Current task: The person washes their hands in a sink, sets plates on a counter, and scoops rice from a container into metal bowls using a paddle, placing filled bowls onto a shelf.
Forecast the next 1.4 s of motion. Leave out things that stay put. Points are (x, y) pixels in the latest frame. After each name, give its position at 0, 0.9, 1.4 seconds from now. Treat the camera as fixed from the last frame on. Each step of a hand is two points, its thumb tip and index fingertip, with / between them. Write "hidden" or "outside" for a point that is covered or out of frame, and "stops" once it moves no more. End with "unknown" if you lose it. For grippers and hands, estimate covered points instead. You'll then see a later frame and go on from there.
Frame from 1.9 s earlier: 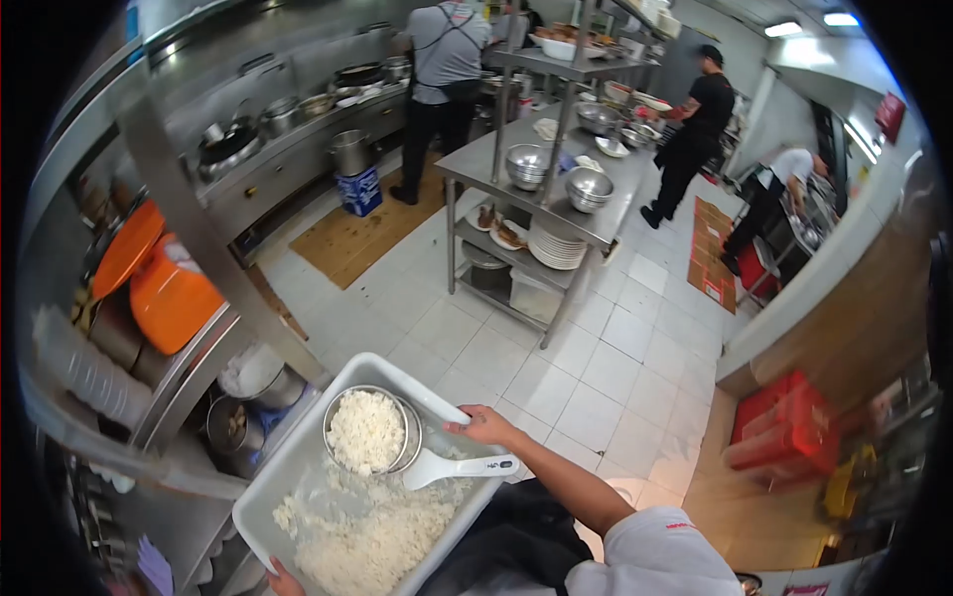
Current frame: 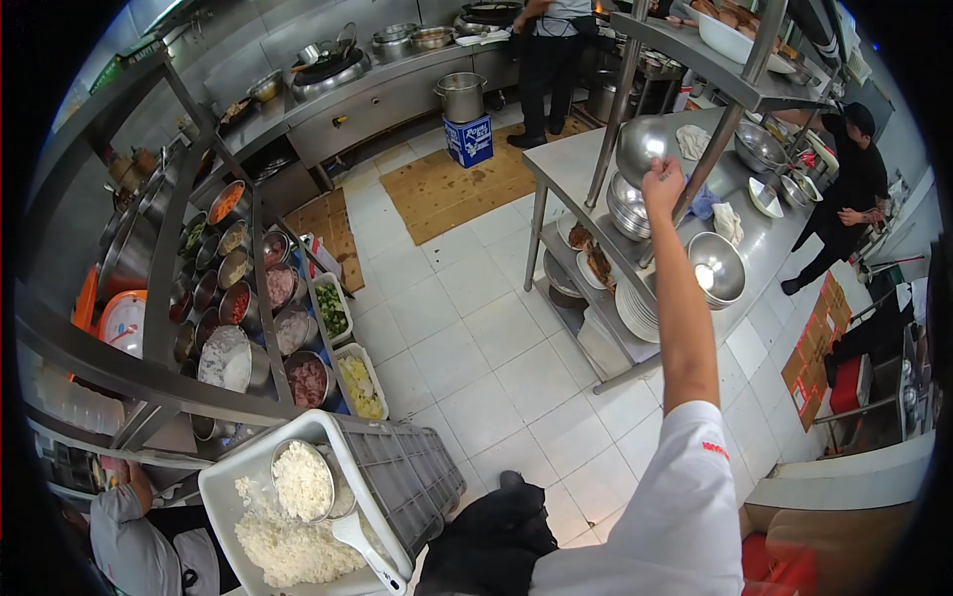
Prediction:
empty metal bowl: (648, 149) (226, 558) (205, 535)
white rice paddle: (366, 550) (366, 550) (339, 530)
left hand: (287, 594)/(272, 594) (262, 561)/(261, 535) (217, 557)/(212, 542)
right hand: (652, 158)/(655, 160) (320, 571)/(306, 571) (355, 553)/(359, 535)

